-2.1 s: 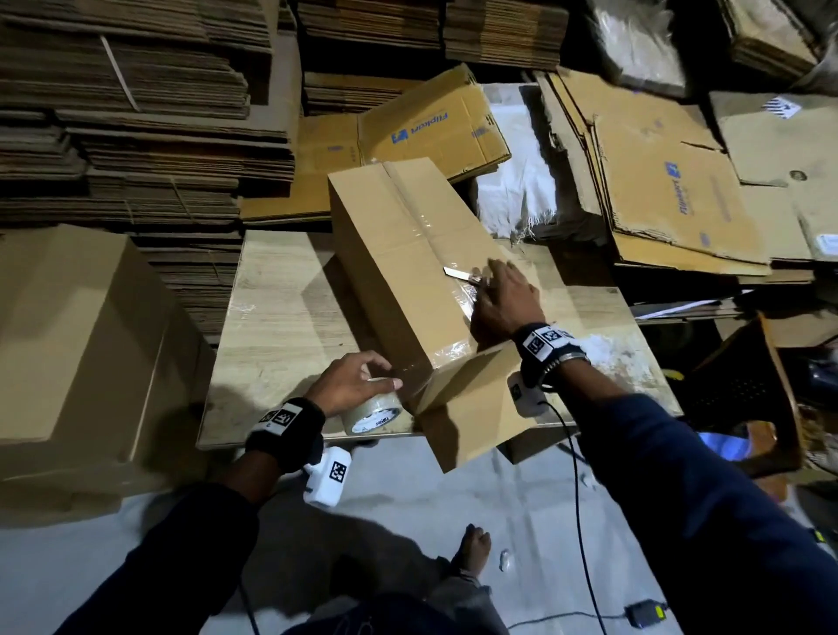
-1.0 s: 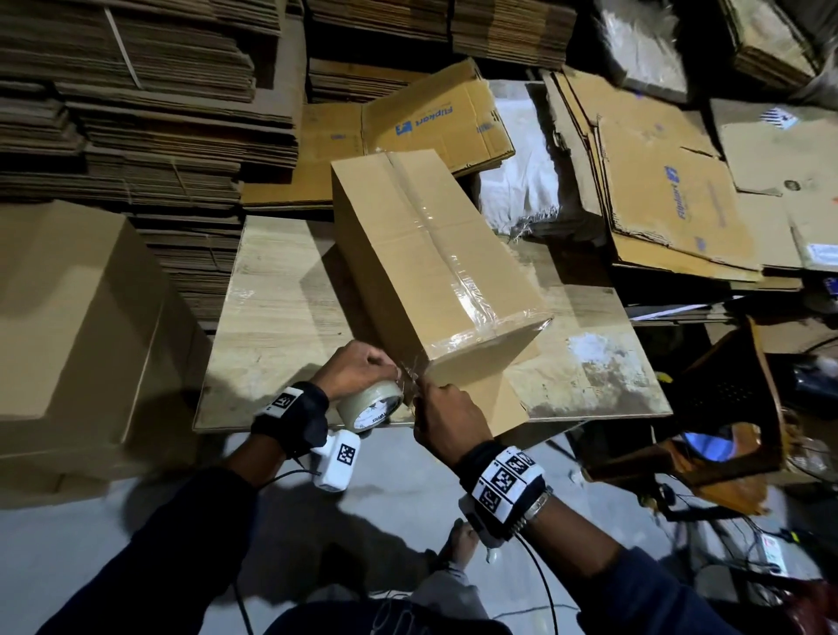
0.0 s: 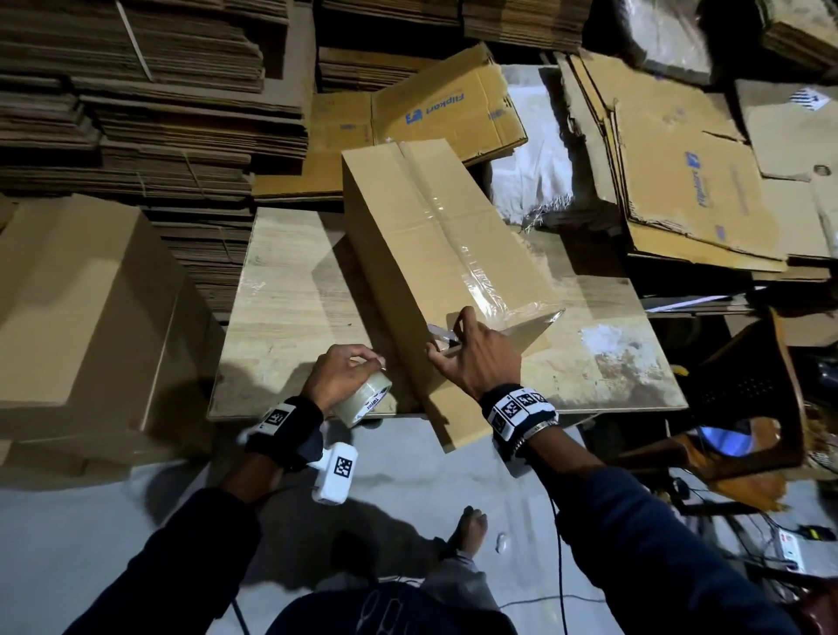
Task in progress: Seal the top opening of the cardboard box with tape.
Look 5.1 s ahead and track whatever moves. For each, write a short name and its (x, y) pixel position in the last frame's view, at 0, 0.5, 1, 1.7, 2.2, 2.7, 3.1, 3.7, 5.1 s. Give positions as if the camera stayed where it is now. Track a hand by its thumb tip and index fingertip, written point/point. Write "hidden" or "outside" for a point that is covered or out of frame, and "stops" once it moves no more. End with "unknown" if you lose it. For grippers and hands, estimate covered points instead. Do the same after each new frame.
plain brown cardboard box: (439, 266) (440, 267) (441, 263) (440, 270) (429, 275) (443, 299) (452, 295) stops
roll of clear tape: (363, 398) (363, 404) (360, 413) (378, 376) (387, 280) (433, 331) (450, 248) (392, 192) (328, 195)
small metal cutter knife: (446, 335) (443, 342) (450, 332) (465, 320) (487, 249) (520, 272) stops
left hand: (381, 361)/(380, 366) (382, 367)/(382, 373) (379, 377)/(381, 381) (385, 345)/(390, 344) (393, 294)/(378, 260) (430, 329)/(425, 305) (456, 233)/(445, 218) (399, 176)/(393, 154) (348, 179)/(317, 196)
right hand: (429, 343)/(464, 331) (421, 371)/(464, 336) (440, 371)/(466, 321) (448, 349)/(465, 298) (493, 266)/(500, 242) (525, 294)/(529, 268) (485, 201)/(472, 202) (403, 165)/(404, 166) (454, 156)/(457, 160)

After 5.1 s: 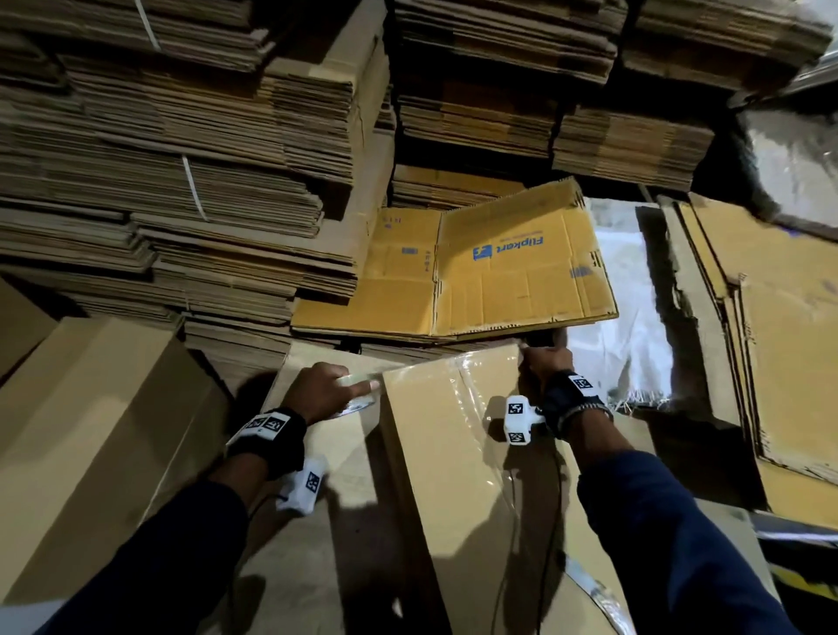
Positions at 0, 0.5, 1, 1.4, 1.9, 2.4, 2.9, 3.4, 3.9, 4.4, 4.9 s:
roll of clear tape: (351, 399) (358, 407) (354, 407) (355, 407) (359, 407) (359, 410) (355, 418) (355, 417) (337, 409) (331, 409) (325, 400)
small metal cutter knife: (597, 593) (597, 593) (597, 593) (597, 593) (597, 593) (596, 592) (595, 591) (594, 590) (468, 418) (359, 409) (362, 410)
left hand: (380, 382)/(339, 397) (381, 384)/(341, 406) (376, 384)/(345, 409) (380, 384)/(352, 410) (380, 385)/(361, 395) (380, 390)/(363, 413) (375, 391)/(359, 411) (378, 388)/(365, 379) (366, 387)/(364, 396) (361, 386)/(355, 393) (349, 380)/(344, 387)
right hand: (520, 348)/(523, 352) (527, 332)/(534, 337) (388, 384)/(414, 354) (470, 345)/(502, 337) (491, 345)/(506, 358) (398, 369)/(419, 393) (393, 357)/(393, 368) (611, 601)/(614, 567) (466, 422)/(470, 422) (366, 422)/(371, 409) (364, 433)/(372, 409)

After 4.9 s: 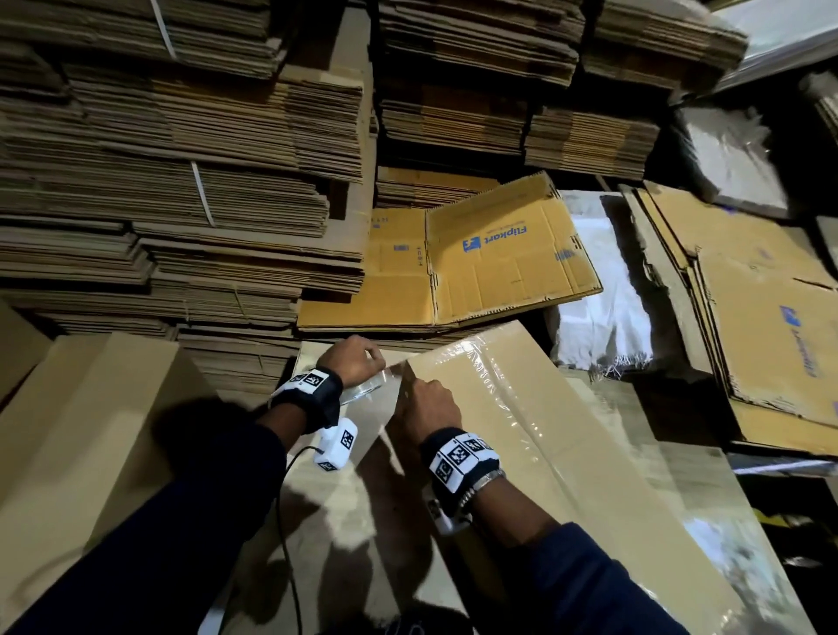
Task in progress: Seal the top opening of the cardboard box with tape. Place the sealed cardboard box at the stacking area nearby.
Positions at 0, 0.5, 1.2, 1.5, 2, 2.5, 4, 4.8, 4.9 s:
plain brown cardboard box: (550, 482) (550, 482) (550, 482) (550, 482) (550, 482) (550, 482) (518, 488) (643, 415) (655, 427)
roll of clear tape: (363, 385) (355, 393) (354, 437) (450, 387) (792, 506) (742, 566) hidden hidden hidden
small metal cutter knife: (406, 386) (416, 370) (431, 346) (569, 381) (775, 499) (779, 599) hidden hidden hidden
left hand: (382, 364)/(379, 371) (360, 362)/(360, 371) (364, 406)/(360, 409) (462, 364)/(460, 354) (809, 500)/(808, 480) (766, 604)/(773, 586) (490, 415)/(428, 395) (610, 354)/(508, 324) (626, 372)/(513, 343)
right hand: (410, 407)/(413, 386) (405, 346)/(446, 341) (408, 372)/(442, 354) (558, 383)/(576, 381) (797, 512)/(788, 519) (788, 626)/(789, 627) (539, 392)/(542, 403) (805, 338)/(693, 328) (816, 356)/(720, 333)

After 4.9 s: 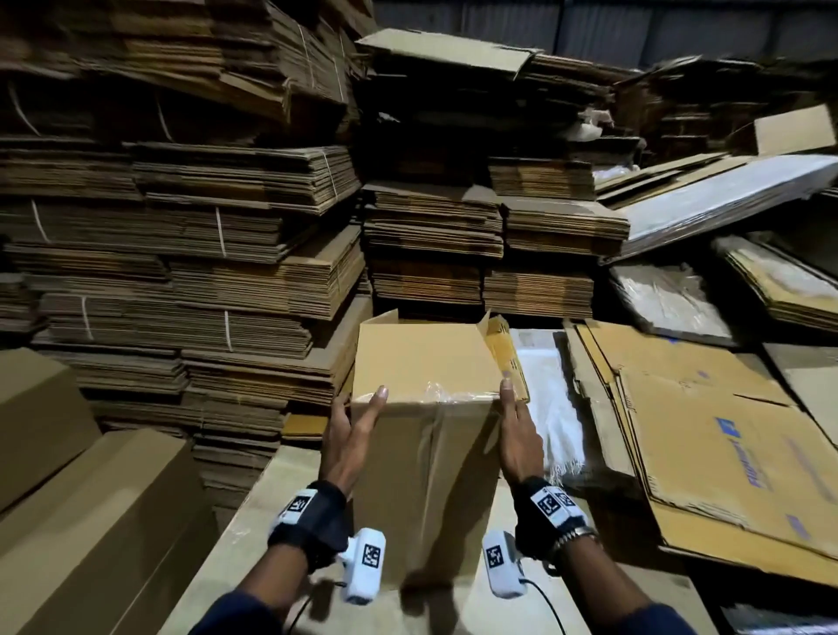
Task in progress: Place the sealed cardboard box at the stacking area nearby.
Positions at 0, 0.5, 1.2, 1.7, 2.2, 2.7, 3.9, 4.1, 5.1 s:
plain brown cardboard box: (427, 443) (427, 452) (432, 465) (405, 493) (374, 577) (329, 588) (358, 535) (368, 532) (368, 533)
left hand: (380, 390)/(352, 392) (367, 401)/(353, 411) (384, 422)/(361, 421) (332, 579)/(314, 530) outside/(284, 574) (248, 614)/(232, 537) (321, 494)/(314, 454) (327, 466)/(328, 444) (295, 467)/(272, 454)
right hand: (509, 384)/(507, 391) (446, 384)/(504, 381) (451, 396)/(491, 399) (431, 566)/(490, 526) outside outside/(415, 626) (428, 493)/(451, 482) (427, 450)/(447, 440) (430, 451)/(430, 431)

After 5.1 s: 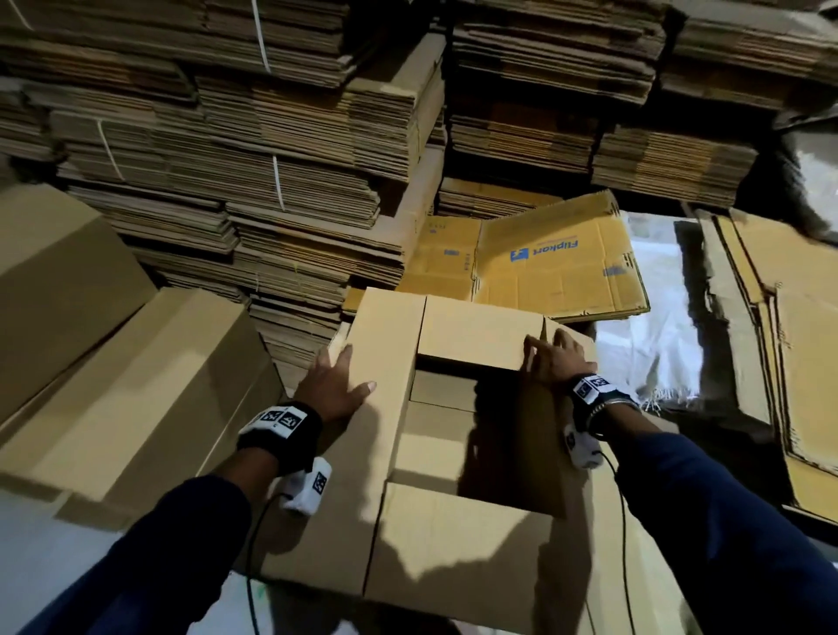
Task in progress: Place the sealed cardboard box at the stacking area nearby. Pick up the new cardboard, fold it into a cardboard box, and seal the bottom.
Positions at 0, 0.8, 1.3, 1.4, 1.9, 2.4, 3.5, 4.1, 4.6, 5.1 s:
plain brown cardboard box: (458, 452) (431, 508) (407, 574) (386, 626) outside hidden outside outside outside outside
left hand: (381, 378)/(348, 350) (445, 502)/(452, 439) (445, 507)/(451, 445) (443, 508)/(449, 446) (446, 508)/(415, 440) (378, 544)/(346, 482) outside outside (300, 446)/(317, 424) (553, 555)/(560, 534)
right hand: (527, 365)/(526, 340) (577, 482)/(630, 481) (608, 465)/(615, 487) (579, 450)/(575, 483) (523, 527)/(570, 503) (449, 528)/(474, 498) outside/(59, 366) (19, 391)/(103, 365) (346, 439)/(381, 432) (623, 561)/(638, 560)

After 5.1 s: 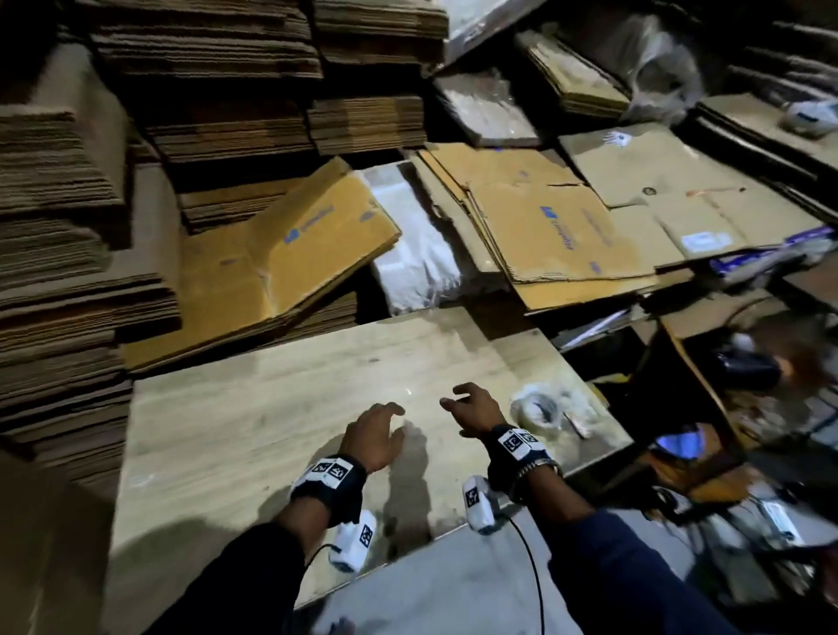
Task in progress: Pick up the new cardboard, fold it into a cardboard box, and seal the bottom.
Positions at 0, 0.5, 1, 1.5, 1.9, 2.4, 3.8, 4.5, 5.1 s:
flattened yellow-brown Flipkart carton: (540, 216) (540, 216) (540, 216) (540, 216) (600, 155) (651, 133) (432, 345) (283, 404) (265, 421)
left hand: (401, 430)/(401, 414) (497, 365)/(495, 356) (506, 323)/(508, 314) (534, 297)/(527, 285) (536, 284)/(522, 284) (551, 173)/(538, 188) (392, 357)/(375, 308) (241, 360)/(240, 368) (232, 293)/(240, 300)
right hand: (442, 400)/(453, 394) (526, 349)/(537, 350) (526, 310)/(533, 315) (568, 264)/(587, 280) (573, 247)/(579, 275) (587, 256)/(579, 270) (394, 324)/(377, 362) (315, 348)/(307, 355) (285, 316)/(272, 335)

